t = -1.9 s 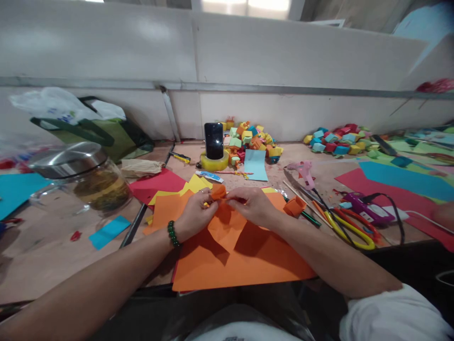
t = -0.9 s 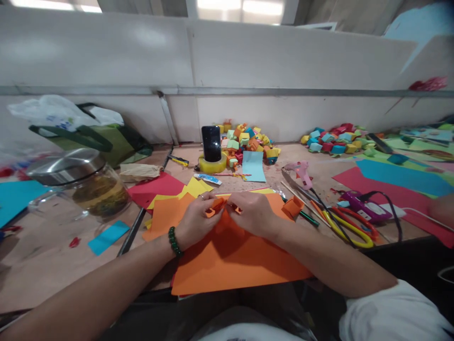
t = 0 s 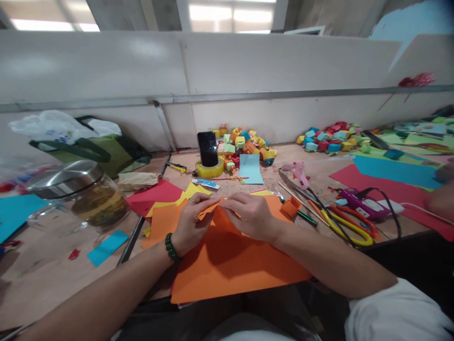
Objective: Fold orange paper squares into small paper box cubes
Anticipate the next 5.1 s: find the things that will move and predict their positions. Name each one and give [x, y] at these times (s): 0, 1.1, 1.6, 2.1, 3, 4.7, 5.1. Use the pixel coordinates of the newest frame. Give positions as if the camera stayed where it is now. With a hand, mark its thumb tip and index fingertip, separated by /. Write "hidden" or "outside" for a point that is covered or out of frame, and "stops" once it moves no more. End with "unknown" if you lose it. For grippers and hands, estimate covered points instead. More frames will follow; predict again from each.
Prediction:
orange origami paper cube: [216, 209] [222, 215] [221, 227] [221, 225] [222, 229] [210, 227] [218, 228]
left hand: [211, 209]/[222, 199] [214, 216]/[216, 224] [217, 220]/[211, 231] [218, 218]/[217, 225] [212, 218]/[220, 223] [207, 187]/[234, 204] [210, 191]/[236, 204]
right hand: [227, 206]/[220, 210] [225, 212]/[224, 215] [217, 207]/[223, 204] [222, 216]/[223, 215] [221, 211]/[222, 215] [217, 214]/[217, 215] [221, 211]/[218, 215]

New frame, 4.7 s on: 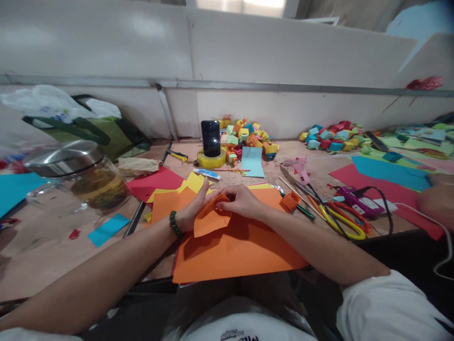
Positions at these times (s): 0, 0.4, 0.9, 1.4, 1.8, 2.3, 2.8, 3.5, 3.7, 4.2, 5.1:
orange origami paper cube: [211, 215] [219, 216] [231, 173] [224, 185] [218, 195] [221, 199] [220, 199] [220, 198] [220, 198] [220, 198] [223, 197]
left hand: [211, 175]/[236, 194] [214, 179]/[237, 194] [215, 184]/[223, 181] unknown
right hand: [218, 202]/[219, 204] [222, 201]/[219, 204] [234, 183]/[234, 178] [215, 196]/[224, 192] [226, 192]/[223, 189] [231, 197]/[225, 198] [233, 198]/[224, 203] [224, 195]/[225, 198] [225, 195]/[225, 199] [224, 197]/[219, 198] [223, 199]/[212, 188]

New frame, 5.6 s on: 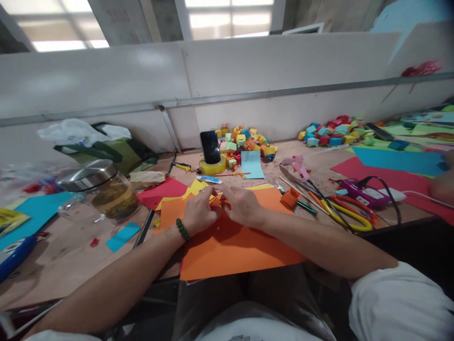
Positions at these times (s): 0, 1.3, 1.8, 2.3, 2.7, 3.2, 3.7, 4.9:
orange origami paper cube: [219, 201] [211, 190] [220, 196] [214, 193] [213, 194] [213, 195] [215, 198] [221, 197]
right hand: [226, 203]/[212, 188] [221, 199]/[219, 192] [223, 194]/[219, 194] [226, 195]/[219, 193] [222, 198]/[218, 198] [221, 194]/[218, 193] [218, 199]/[218, 198] [228, 197]/[222, 199]

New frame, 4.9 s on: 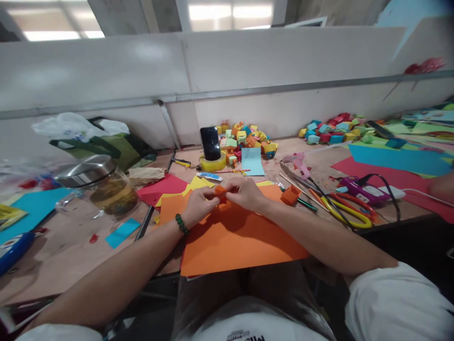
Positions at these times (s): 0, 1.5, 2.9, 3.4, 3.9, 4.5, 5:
left hand: [216, 200]/[223, 200] [228, 207]/[225, 180] [226, 205]/[224, 177] [230, 207]/[223, 177] [227, 203]/[228, 182] [230, 203]/[226, 180] [224, 202]/[224, 181]

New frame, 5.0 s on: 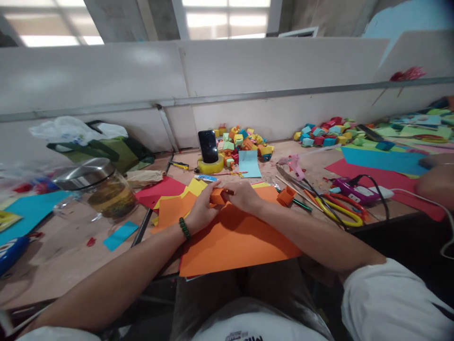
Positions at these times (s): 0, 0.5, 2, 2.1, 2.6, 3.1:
left hand: [222, 204]/[222, 183] [220, 204]/[222, 193] [226, 208]/[227, 183] stops

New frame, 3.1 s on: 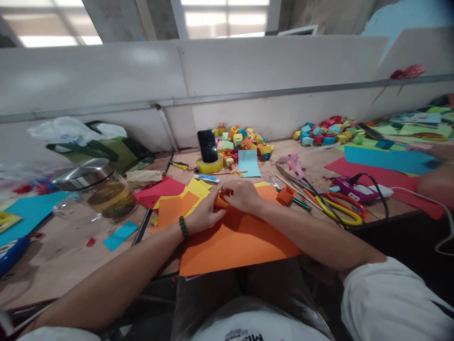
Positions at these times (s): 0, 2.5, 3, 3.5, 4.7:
orange origami paper cube: [221, 201] [252, 178] stops
yellow creased paper square: [197, 188] [197, 188] [197, 188] [192, 192] [185, 167]
left hand: [224, 210]/[228, 182] [208, 196]/[197, 184] [190, 184]/[177, 192] [196, 200]/[189, 192] [180, 163]/[167, 173]
right hand: [223, 194]/[224, 198] [217, 210]/[218, 211] [218, 212]/[222, 213] [218, 210]/[221, 212] [220, 184]/[221, 176]

